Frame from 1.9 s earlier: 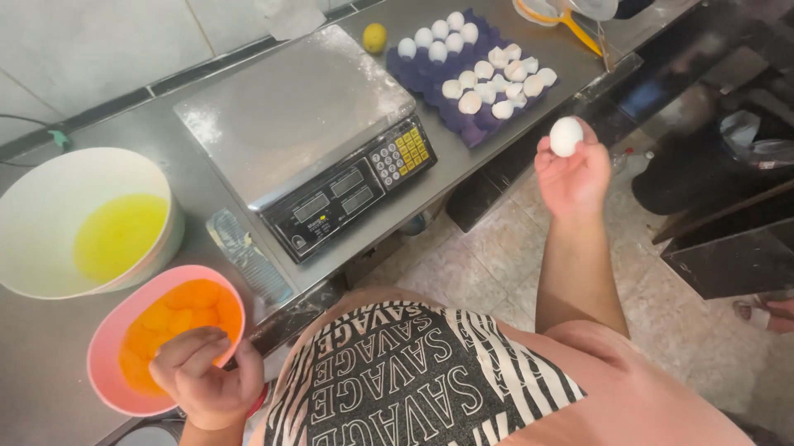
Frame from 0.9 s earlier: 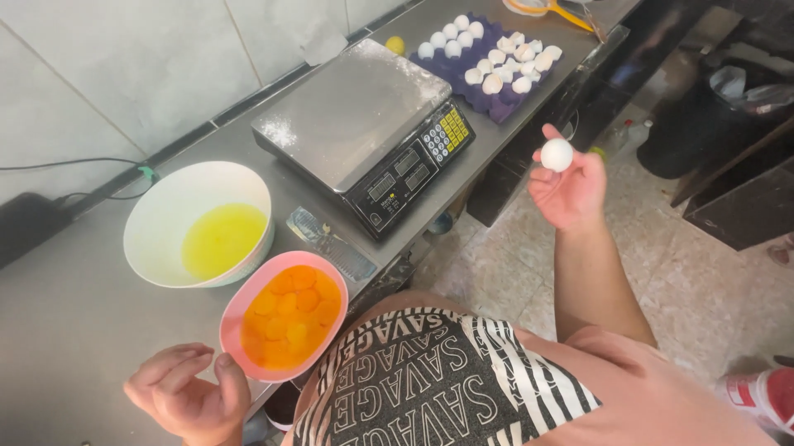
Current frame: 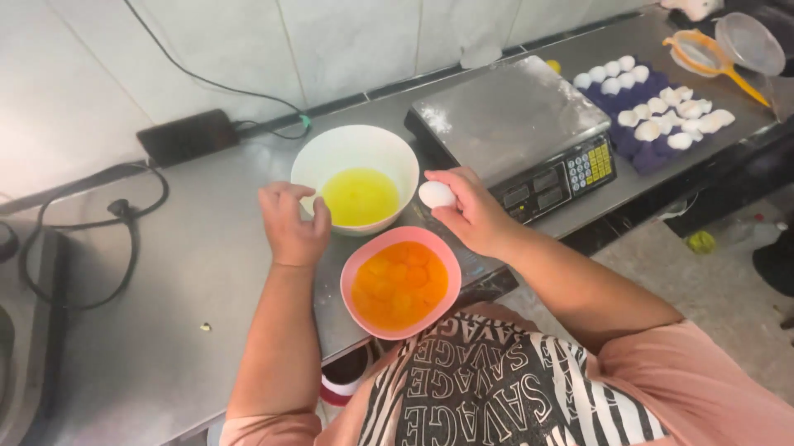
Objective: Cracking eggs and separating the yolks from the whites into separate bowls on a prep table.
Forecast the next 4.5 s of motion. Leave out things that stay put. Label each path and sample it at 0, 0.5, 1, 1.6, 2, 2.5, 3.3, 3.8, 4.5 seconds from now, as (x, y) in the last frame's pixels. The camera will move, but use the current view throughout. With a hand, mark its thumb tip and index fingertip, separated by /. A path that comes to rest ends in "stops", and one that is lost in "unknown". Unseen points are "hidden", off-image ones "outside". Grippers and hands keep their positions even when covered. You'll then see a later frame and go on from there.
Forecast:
white egg: (435, 195) (420, 169) (427, 163) (421, 157) (374, 145) (370, 149) (371, 149) (377, 145) (381, 145)
left hand: (313, 197)/(309, 192) (308, 205)/(312, 197) (306, 204)/(310, 199) (303, 196)/(310, 194) (371, 160)/(362, 131) (371, 151)/(359, 141) (372, 152)/(366, 150) (369, 143)/(366, 145) (341, 141)/(342, 136)
right hand: (435, 205)/(432, 169) (420, 180)/(420, 145) (427, 179)/(427, 144) (421, 170)/(418, 138) (378, 137)/(372, 143) (371, 159)/(366, 135) (378, 154)/(365, 137) (384, 149)/(367, 137) (391, 150)/(374, 137)

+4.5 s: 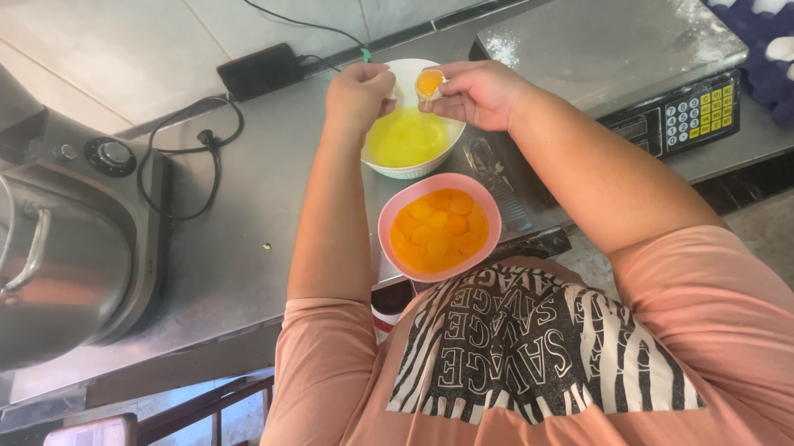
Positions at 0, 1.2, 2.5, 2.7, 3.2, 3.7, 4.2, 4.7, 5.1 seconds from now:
white egg: (429, 84) (413, 91) (412, 99) (411, 101) (422, 97) (454, 185) (469, 191) (666, 130) outside
left hand: (384, 79)/(388, 75) (401, 105)/(401, 89) (399, 106)/(398, 88) (400, 103)/(403, 87) (387, 99)/(393, 73) (378, 146)/(373, 123) (460, 203)/(448, 177) (566, 236)/(543, 199) (547, 215)/(524, 206)
right hand: (440, 91)/(425, 76) (425, 94)/(412, 59) (423, 112)/(415, 82) (420, 115)/(414, 91) (426, 111)/(423, 86) (466, 197)/(451, 170) (475, 217)/(480, 179) (648, 149)/(665, 106) outside

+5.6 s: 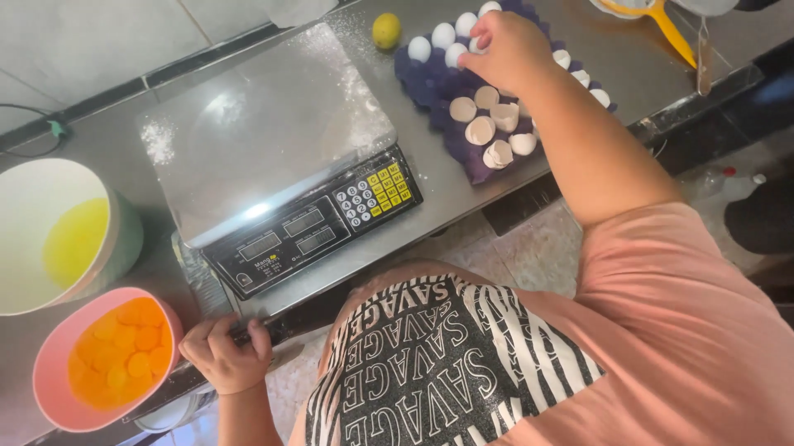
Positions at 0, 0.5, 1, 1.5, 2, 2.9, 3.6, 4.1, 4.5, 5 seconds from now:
white egg: (457, 56) (440, 44) (417, 27) (144, 257) (89, 253) (111, 236) (114, 302) (136, 314) stops
left hand: (248, 322)/(232, 319) (246, 324)/(232, 320) (236, 345)/(240, 347) (45, 385)/(15, 377) (52, 318)/(34, 288) (77, 308)/(44, 285) (89, 332)/(63, 297) (125, 335)/(119, 310) (135, 332)/(129, 312) (132, 331)/(128, 312)
right hand: (461, 62)/(476, 41) (447, 58)/(465, 45) (423, 38)/(416, 12) (149, 269)/(122, 236) (101, 263)/(64, 227) (131, 243)/(85, 218) (128, 292)/(129, 276) (121, 339)/(131, 302) (133, 335)/(129, 306) (121, 342)/(117, 311)

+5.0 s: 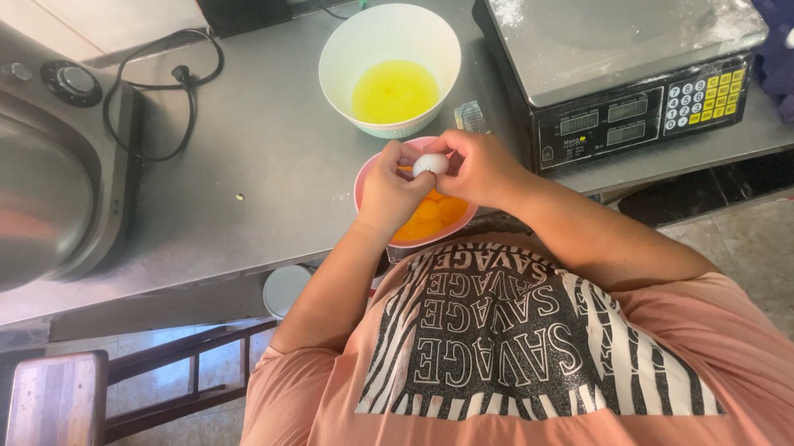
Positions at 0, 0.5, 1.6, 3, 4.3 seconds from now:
white egg: (431, 165) (432, 162) (497, 156) (781, 12) (781, 12)
left hand: (430, 176)/(424, 160) (421, 171)/(421, 156) (500, 180)/(478, 129) (517, 188)/(508, 187) (374, 124)/(378, 128)
right hand: (429, 179)/(428, 152) (443, 171)/(434, 150) (498, 173)/(497, 133) outside (462, 84)/(446, 47)

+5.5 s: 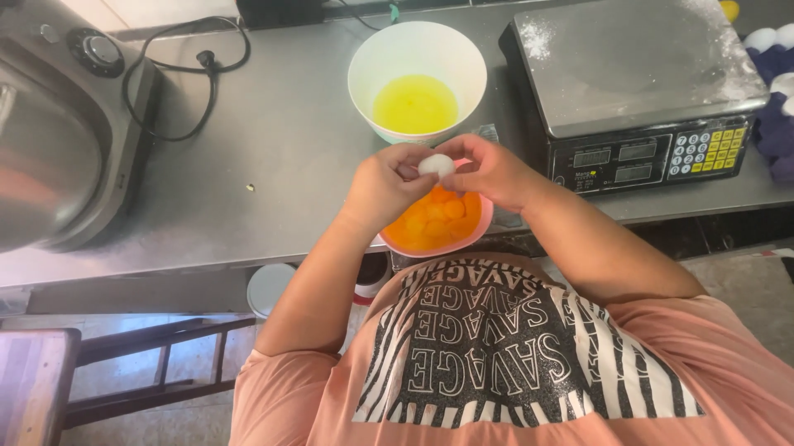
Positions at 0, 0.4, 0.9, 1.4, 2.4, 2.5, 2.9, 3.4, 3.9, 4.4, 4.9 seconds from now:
white egg: (435, 167) (436, 178) (438, 177) (437, 175) (489, 172) (515, 172) outside outside stops
white egg: hidden hidden hidden hidden hidden hidden hidden outside outside (602, 120) (489, 88)
left hand: (435, 179)/(432, 156) (440, 189)/(432, 174) (442, 187)/(433, 174) (435, 186)/(430, 171) (483, 187)/(479, 148) (506, 194)/(504, 151) (539, 218)/(528, 193) (532, 211)/(516, 196) (543, 216)/(532, 205) (529, 222)/(523, 203) (393, 135)/(398, 131)
right hand: (440, 183)/(439, 155) (436, 196)/(439, 164) (441, 192)/(439, 165) (448, 186)/(438, 160) (479, 192)/(485, 145) (505, 186)/(510, 150) (782, 81)/outside outside outside (596, 137)/(598, 102) (484, 107)/(492, 68)

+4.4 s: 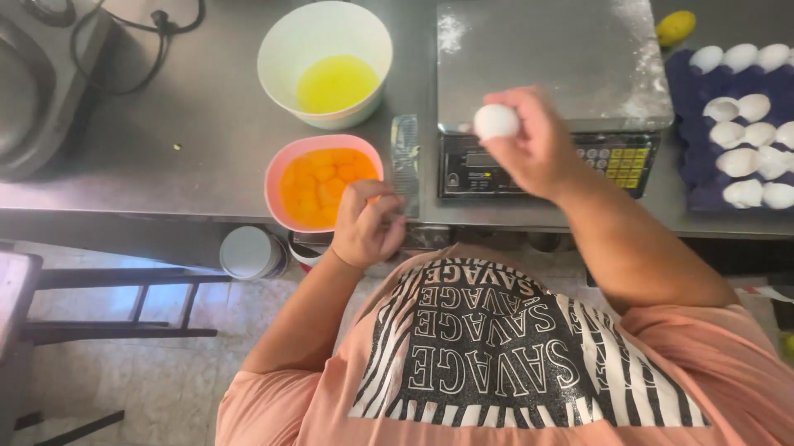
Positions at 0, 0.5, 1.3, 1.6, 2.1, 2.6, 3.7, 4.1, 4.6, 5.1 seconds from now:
white egg: (495, 121) (387, 75) (356, 160) (358, 169) (354, 171) (354, 168) (507, 142) outside (772, 101) (772, 101)
white egg: outside outside outside outside outside outside outside outside (782, 49) outside
left hand: (403, 213)/(400, 193) (299, 112)/(310, 109) (334, 169)/(339, 137) (346, 180)/(345, 157) (345, 181)/(340, 162) (336, 181)/(334, 160) (411, 220)/(406, 172) (424, 207)/(419, 193) (427, 204)/(418, 195) (419, 208)/(412, 199)
right hand: (487, 138)/(490, 101) (380, 93)/(385, 54) (366, 155)/(366, 144) (353, 185)/(362, 151) (353, 180)/(348, 153) (367, 178)/(346, 153) (506, 154)/(513, 115) outside (787, 62)/outside outside

